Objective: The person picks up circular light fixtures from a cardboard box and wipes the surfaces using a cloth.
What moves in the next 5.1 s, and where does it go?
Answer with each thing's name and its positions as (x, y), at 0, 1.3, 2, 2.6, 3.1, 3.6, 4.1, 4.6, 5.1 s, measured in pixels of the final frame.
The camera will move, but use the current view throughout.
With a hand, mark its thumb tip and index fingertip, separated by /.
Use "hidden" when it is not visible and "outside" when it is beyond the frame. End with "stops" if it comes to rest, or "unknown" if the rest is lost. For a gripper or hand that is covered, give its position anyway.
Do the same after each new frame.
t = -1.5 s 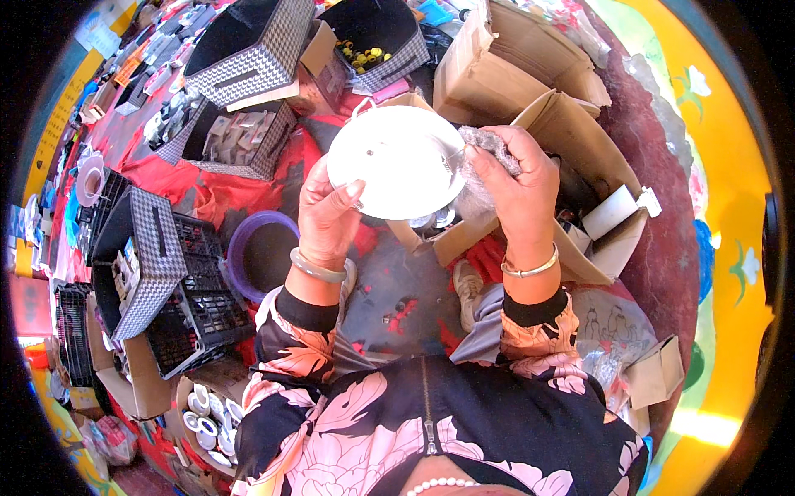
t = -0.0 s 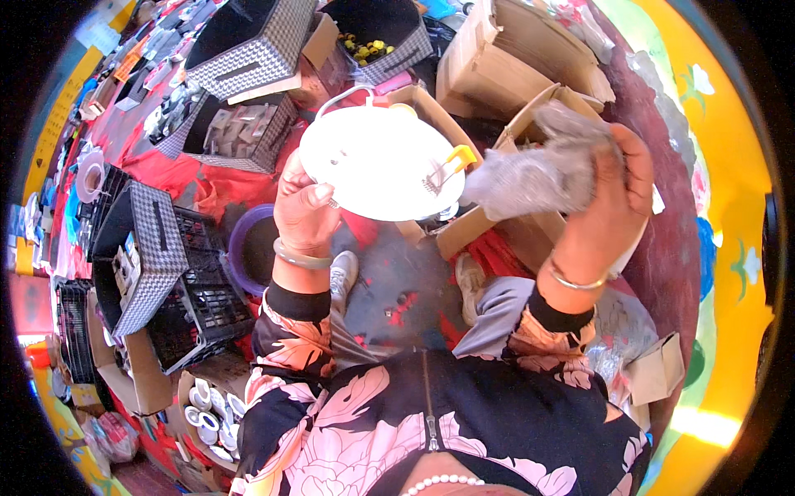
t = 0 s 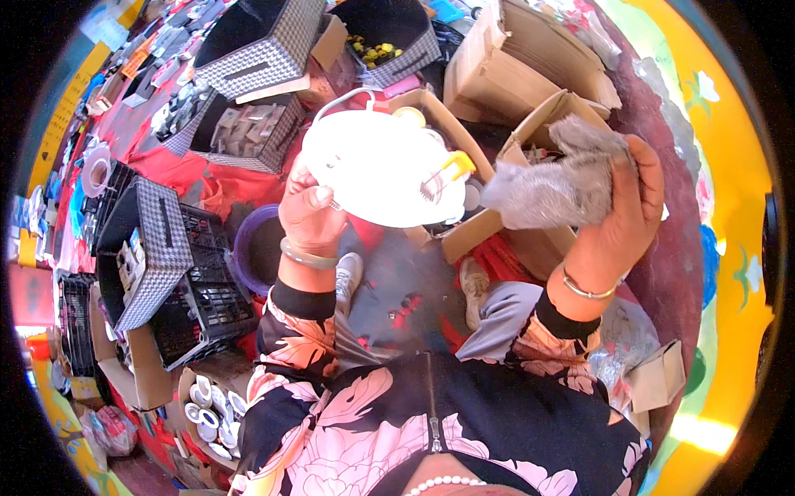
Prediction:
round white light fixture with orange clips: (383, 167) (429, 177) (431, 181) (434, 195) (437, 201) (437, 203) (432, 160) (430, 174) (444, 199)
gray cloth: (559, 180) (499, 203) (502, 193) (489, 179) (492, 197) (492, 201) (485, 205) (523, 166) (497, 185)
left hand: (328, 188)/(343, 129) (404, 194)/(403, 156) (408, 189)/(408, 152) (422, 203)/(427, 170) (426, 205)/(435, 172) (426, 209)/(434, 178) (417, 179)/(418, 147) (429, 197)/(427, 159) (441, 223)/(447, 181)
right hand: (611, 156)/(615, 135) (483, 189)/(493, 171) (506, 147)/(503, 139) (482, 162)/(481, 150) (476, 173)/(474, 168) (476, 180)/(472, 178) (494, 142)/(481, 141) (520, 146)/(519, 136) (479, 162)/(480, 157)

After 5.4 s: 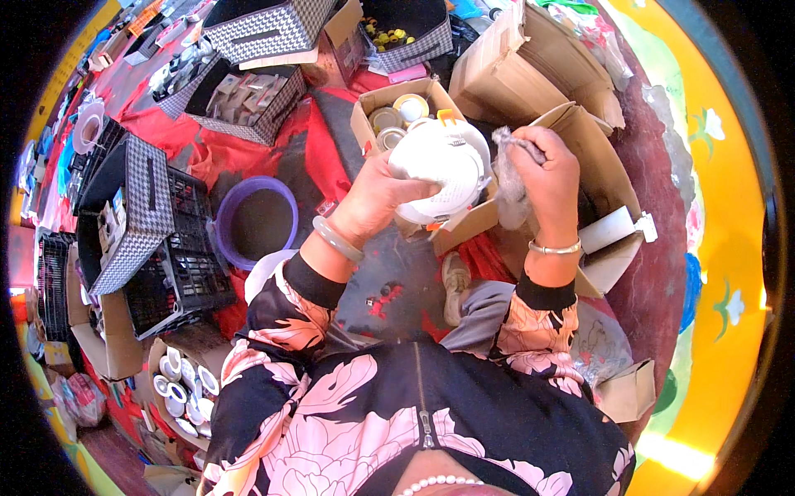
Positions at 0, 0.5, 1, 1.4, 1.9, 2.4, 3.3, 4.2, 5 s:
round white light fixture with orange clips: (439, 170) (431, 176) (431, 174) (435, 156) (424, 139) (430, 136) (425, 144) (398, 127) (428, 143)
gray cloth: (512, 176) (429, 178) (429, 179) (542, 168) (462, 141) (398, 148) (427, 127) (479, 169) (461, 157)
left hand: (438, 190)/(441, 150) (449, 201)/(449, 175) (446, 197)/(442, 166) (431, 162)/(433, 132) (365, 118)/(407, 109) (376, 127)/(413, 118) (371, 124)/(412, 117) (332, 112)/(370, 95) (375, 126)/(416, 118)
right hand: (515, 149)/(516, 138) (440, 161)/(438, 153) (439, 166)/(438, 160) (584, 128)/(583, 120) (475, 134)/(485, 110) (422, 164)/(414, 140) (437, 148)/(428, 126) (498, 129)/(491, 118) (475, 139)/(474, 124)

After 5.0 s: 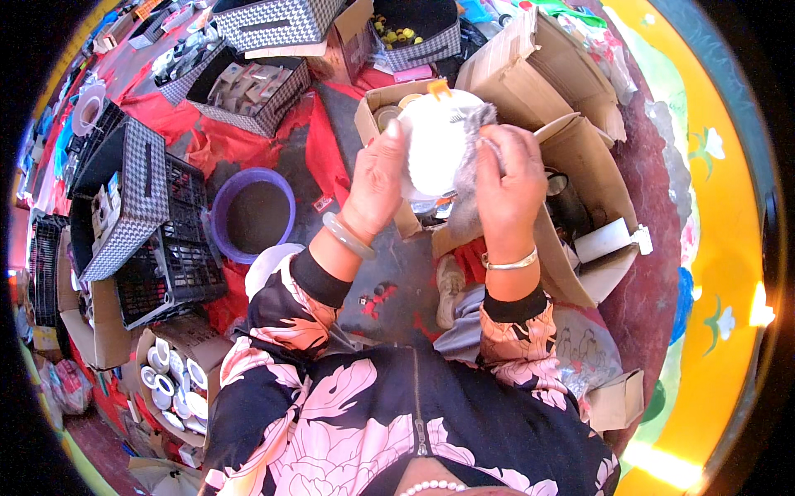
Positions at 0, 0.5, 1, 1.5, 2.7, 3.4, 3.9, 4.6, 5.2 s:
round white light fixture with orange clips: (440, 145) (414, 129) (392, 113) (394, 110) (392, 121) (407, 123) (411, 123) (407, 122) (413, 118)
gray cloth: (472, 161) (417, 166) (424, 163) (386, 152) (442, 211) (512, 177) (412, 118) (364, 145) (448, 202)
left hand: (389, 123)/(429, 119) (350, 106)/(395, 95) (328, 108)/(370, 82) (333, 114)/(376, 91) (328, 115)/(365, 91) (340, 107)/(382, 91) (349, 113)/(393, 102) (346, 111)/(387, 105) (337, 96)/(375, 89)
right hand: (487, 144)/(487, 129) (436, 182)/(431, 172) (445, 172)/(432, 154) (401, 179)/(387, 158) (451, 163)/(440, 144) (558, 144)/(553, 123) (411, 166)/(405, 131) (390, 182)/(370, 164) (459, 153)/(448, 149)

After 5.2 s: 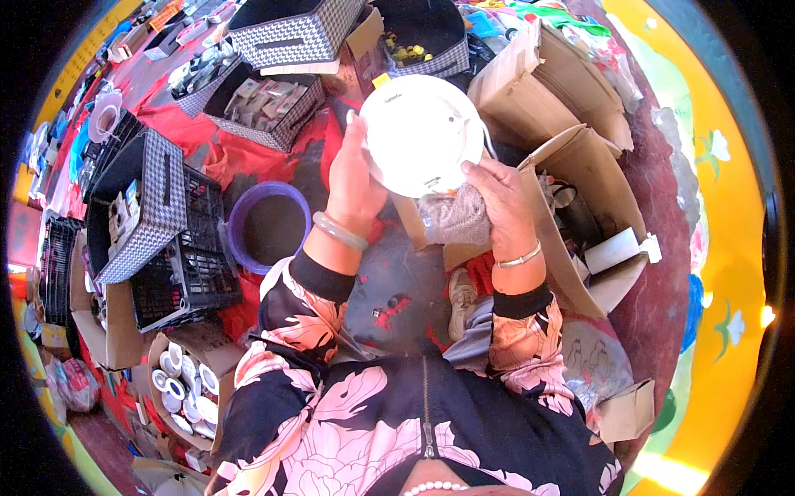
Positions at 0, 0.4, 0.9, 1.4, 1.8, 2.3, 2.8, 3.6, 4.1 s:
round white light fixture with orange clips: (421, 135) (408, 142) (438, 159) (449, 165) (460, 174) (419, 146) (450, 169) (450, 169) (454, 197)
gray cloth: (456, 215) (497, 211) (556, 206) (397, 143) (441, 110) (451, 138) (414, 158) (556, 154) (511, 154)
left hand: (350, 115)/(386, 107) (387, 131)/(406, 116) (356, 132)/(422, 124) (365, 140)/(417, 131) (385, 140)/(435, 134) (347, 119)/(404, 111) (375, 130)/(429, 130) (388, 131)/(437, 129) (421, 152)/(452, 157)
right hand: (465, 168)/(455, 164) (437, 200)/(437, 178) (623, 168)/(592, 142) (410, 200)/(394, 162) (442, 167)/(430, 131) (482, 170)/(459, 141) (432, 192)/(415, 166) (562, 166)/(592, 137) (531, 160)/(550, 128)

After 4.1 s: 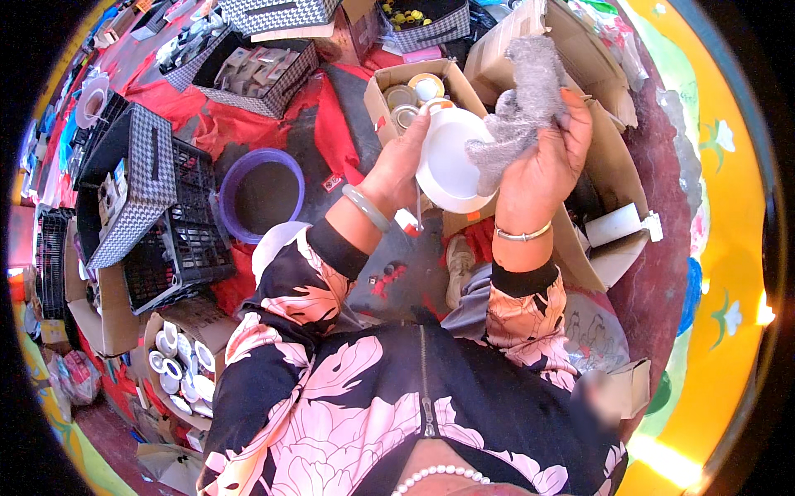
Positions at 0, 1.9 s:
round white light fixture with orange clips: (457, 159) (462, 142)
gray cloth: (522, 114) (446, 87)
left hand: (424, 110)/(456, 117) (399, 99)/(441, 94)
right hand: (543, 122)/(564, 90) (445, 123)/(446, 90)

